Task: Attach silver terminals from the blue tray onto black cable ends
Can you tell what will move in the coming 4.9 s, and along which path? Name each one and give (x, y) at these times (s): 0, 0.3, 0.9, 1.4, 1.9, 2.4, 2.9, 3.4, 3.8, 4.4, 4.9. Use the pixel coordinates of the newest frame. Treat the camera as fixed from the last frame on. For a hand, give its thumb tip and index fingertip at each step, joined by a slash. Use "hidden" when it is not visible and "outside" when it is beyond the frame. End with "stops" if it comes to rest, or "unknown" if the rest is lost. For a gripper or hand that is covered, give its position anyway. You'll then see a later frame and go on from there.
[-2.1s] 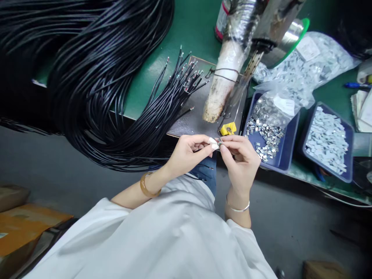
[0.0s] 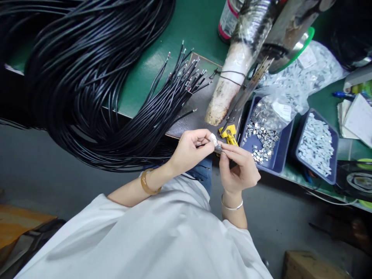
black cable: (201, 143) (201, 146) (211, 152) (201, 145) (199, 141) (201, 136) (202, 137) (202, 138) (201, 140) (198, 150) (202, 145)
small silver terminal: (220, 145) (221, 143) (222, 148) (228, 142) (220, 139) (221, 135) (222, 135) (221, 136) (221, 138) (218, 144) (223, 141)
left hand: (218, 145)/(213, 148) (220, 150)/(214, 152) (218, 153)/(220, 155) (224, 151)/(215, 151) (220, 142)/(214, 147) (221, 137)/(217, 142) (219, 138)/(219, 141) (217, 137)/(218, 142) (219, 140)/(220, 144) (211, 149)/(221, 145) (214, 145)/(219, 143)
right hand: (220, 153)/(222, 152) (223, 147)/(222, 145) (222, 150)/(221, 150) (233, 154)/(233, 150) (222, 149)/(222, 149) (222, 143)/(223, 143) (222, 143)/(223, 142) (221, 141)/(224, 143) (221, 146)/(223, 147) (215, 150)/(214, 153) (247, 153)/(256, 145)

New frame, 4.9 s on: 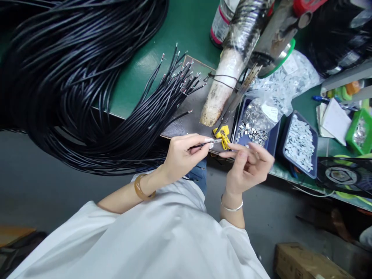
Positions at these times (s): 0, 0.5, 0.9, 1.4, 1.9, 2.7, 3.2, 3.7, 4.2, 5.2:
black cable: (197, 146) (196, 142) (197, 141) (198, 144) (198, 147) (197, 139) (196, 140) (195, 171) (152, 115) hidden
left hand: (209, 145)/(213, 143) (216, 144)/(213, 145) (215, 143)/(214, 143) (213, 145)/(214, 148) (210, 147)/(216, 145) (214, 140)/(215, 140) (212, 141)/(214, 142) (208, 173)/(211, 171) (164, 109)/(165, 107) (168, 94)/(162, 83)
right hand: (240, 152)/(248, 144) (216, 148)/(218, 148) (216, 147)/(220, 147) (220, 146)/(220, 144) (223, 145)/(221, 147) (216, 144)/(219, 145) (214, 148)/(217, 150) (286, 169)/(308, 162) (247, 148)/(251, 148) (244, 143)/(245, 144)

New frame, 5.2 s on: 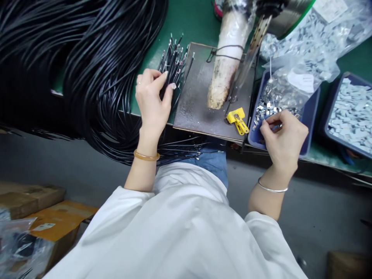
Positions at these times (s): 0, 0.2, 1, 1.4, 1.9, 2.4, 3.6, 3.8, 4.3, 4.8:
black cable: hidden hidden hidden (207, 149) (206, 133) (209, 141) (206, 125) stops
small silver terminal: hidden hidden hidden (267, 121) (228, 127) (226, 133) (225, 122) stops
left hand: (175, 86)/(168, 77) (178, 100)/(168, 85) (210, 143)/(209, 136) (228, 155)/(228, 159) (228, 133)/(223, 138) (221, 136)/(222, 145) (222, 125)/(223, 128) (221, 124)/(222, 128) (222, 123)/(223, 127) (223, 125)/(225, 129)
right hand: (266, 125)/(267, 127) (266, 125)/(266, 126) (266, 125)/(266, 126) (270, 121)/(271, 126) (232, 132)/(231, 132) (228, 136)/(226, 136) (229, 135)/(228, 137) (229, 132)/(230, 133) stops

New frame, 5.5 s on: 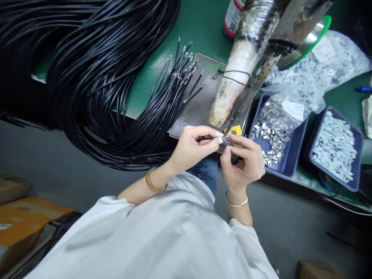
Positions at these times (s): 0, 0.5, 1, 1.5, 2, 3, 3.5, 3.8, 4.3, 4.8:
left hand: (222, 140)/(224, 141) (221, 147)/(221, 151) (221, 139)/(220, 146) (221, 144)/(223, 146) (220, 141)/(223, 143) (220, 146)/(224, 147) (220, 140)/(223, 143) (220, 139)/(222, 143) (219, 145)/(225, 145) (219, 139)/(219, 145)

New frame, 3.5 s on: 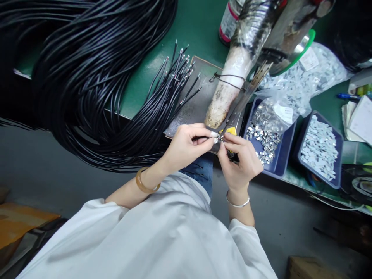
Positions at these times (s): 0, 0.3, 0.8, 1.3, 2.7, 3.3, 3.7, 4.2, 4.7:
black cable: (201, 138) (200, 138) (203, 142) (201, 137) (203, 142) (198, 150) (195, 154) (196, 154) (201, 146)
small silver terminal: (221, 137) (222, 136) (223, 142) (221, 136) (222, 141) (223, 152) (215, 154) (222, 151) (221, 143)
left hand: (216, 141)/(219, 144) (216, 140)/(218, 144) (215, 146)/(221, 146) (215, 140)/(215, 146) (215, 145)/(216, 151) (215, 157)/(219, 157) (207, 157)/(209, 161) (215, 157)/(215, 157) (216, 148)/(218, 149)
right hand: (221, 145)/(222, 147) (221, 146)/(221, 148) (225, 147)/(225, 147) (223, 146)/(224, 149) (226, 149)/(225, 151) (226, 153)/(229, 156) (215, 159)/(216, 152) (225, 152)/(225, 156) (222, 152)/(223, 152)

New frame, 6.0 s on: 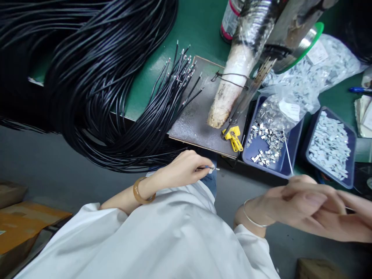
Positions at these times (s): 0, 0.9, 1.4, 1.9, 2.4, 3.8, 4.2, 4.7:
black cable: hidden hidden (206, 150) (208, 155) (207, 157) (206, 138) stops
small silver terminal: hidden hidden (245, 148) (228, 152) (225, 154) (225, 138) stops
left hand: (210, 171)/(214, 174) (178, 181)/(187, 168) (224, 156)/(222, 152) (229, 155)/(216, 167) (234, 162)/(214, 172) (222, 141)/(221, 145) stops
right hand: (286, 176)/(313, 174) (265, 140)/(266, 143) (249, 153)/(251, 157) (231, 153)/(230, 153) (225, 158)/(224, 157) (225, 151)/(225, 151) (225, 149)/(226, 148) (225, 147)/(226, 148)

